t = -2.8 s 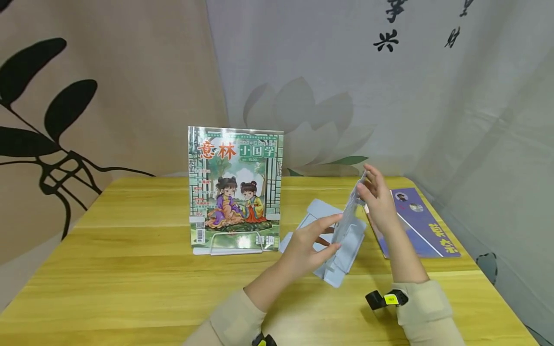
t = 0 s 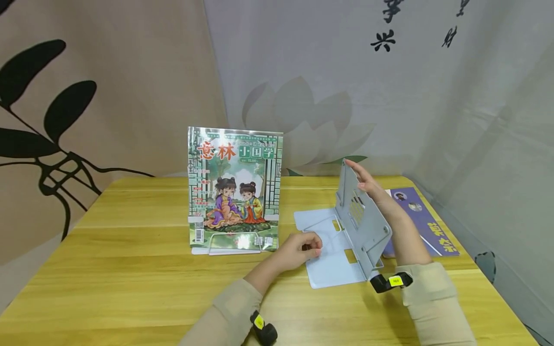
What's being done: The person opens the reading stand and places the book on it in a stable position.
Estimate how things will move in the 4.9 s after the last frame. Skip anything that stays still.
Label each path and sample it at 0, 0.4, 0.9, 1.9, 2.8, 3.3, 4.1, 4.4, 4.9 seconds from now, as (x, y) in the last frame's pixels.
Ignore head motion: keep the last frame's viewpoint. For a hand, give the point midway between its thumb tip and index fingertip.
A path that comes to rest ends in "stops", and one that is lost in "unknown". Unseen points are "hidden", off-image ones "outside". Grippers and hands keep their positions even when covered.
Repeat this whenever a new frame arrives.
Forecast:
light blue folding reading stand: (355, 228) (352, 230) (346, 234) (344, 235) (344, 234) (345, 231) (342, 235) stops
left hand: (316, 251) (315, 251) (315, 251) (317, 251) (327, 245) (347, 241) (318, 223) (311, 217) (303, 204)
right hand: (345, 172) (336, 175) (315, 181) (307, 185) (307, 182) (306, 183) (328, 179) (335, 182) (349, 189)

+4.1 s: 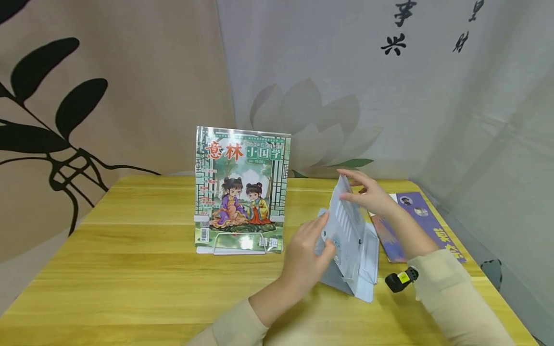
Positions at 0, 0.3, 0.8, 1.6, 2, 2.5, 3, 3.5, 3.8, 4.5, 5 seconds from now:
light blue folding reading stand: (348, 238) (346, 238) (343, 239) (339, 226) (340, 216) (337, 210) stops
purple and white art book: (418, 222) (418, 222) (418, 222) (418, 222) (418, 222) (418, 222) (418, 222) (418, 222) (418, 222) (413, 227) (416, 233)
left hand: (324, 226) (318, 219) (309, 206) (313, 190) (312, 181) (309, 175) (313, 194) (354, 229) (369, 243) (385, 248) (390, 254)
right hand: (334, 182) (342, 184) (355, 193) (362, 190) (359, 181) (356, 175) (364, 184) (397, 209) (417, 216) (433, 227) (435, 231)

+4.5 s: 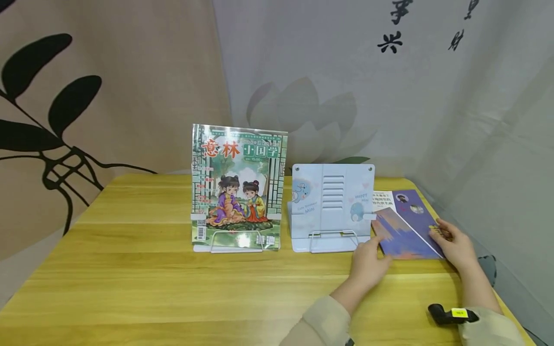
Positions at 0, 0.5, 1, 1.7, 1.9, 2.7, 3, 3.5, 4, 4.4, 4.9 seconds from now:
purple and white art book: (409, 224) (411, 230) (413, 235) (419, 234) (420, 231) (407, 207) (394, 198) (378, 183) (364, 170) (354, 161) (344, 164)
left hand: (381, 245) (386, 251) (386, 255) (386, 255) (385, 254) (358, 220) (343, 207) (324, 190) (312, 182) (303, 175) (298, 174)
right hand: (429, 224) (430, 228) (431, 231) (430, 224) (435, 219) (435, 199) (424, 191) (409, 178) (393, 167) (383, 157) (372, 160)

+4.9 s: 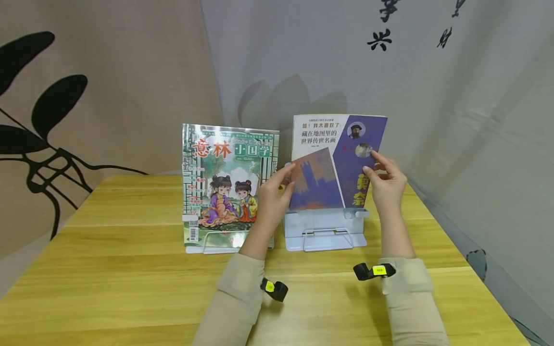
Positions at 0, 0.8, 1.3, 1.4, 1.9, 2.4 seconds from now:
purple and white art book: (335, 162) (331, 182) (327, 193) stops
left hand: (290, 173) (289, 183) (288, 188) (288, 189) (287, 190) (285, 194)
right hand: (363, 158) (357, 176) (353, 183) (353, 185) (351, 186) (354, 191)

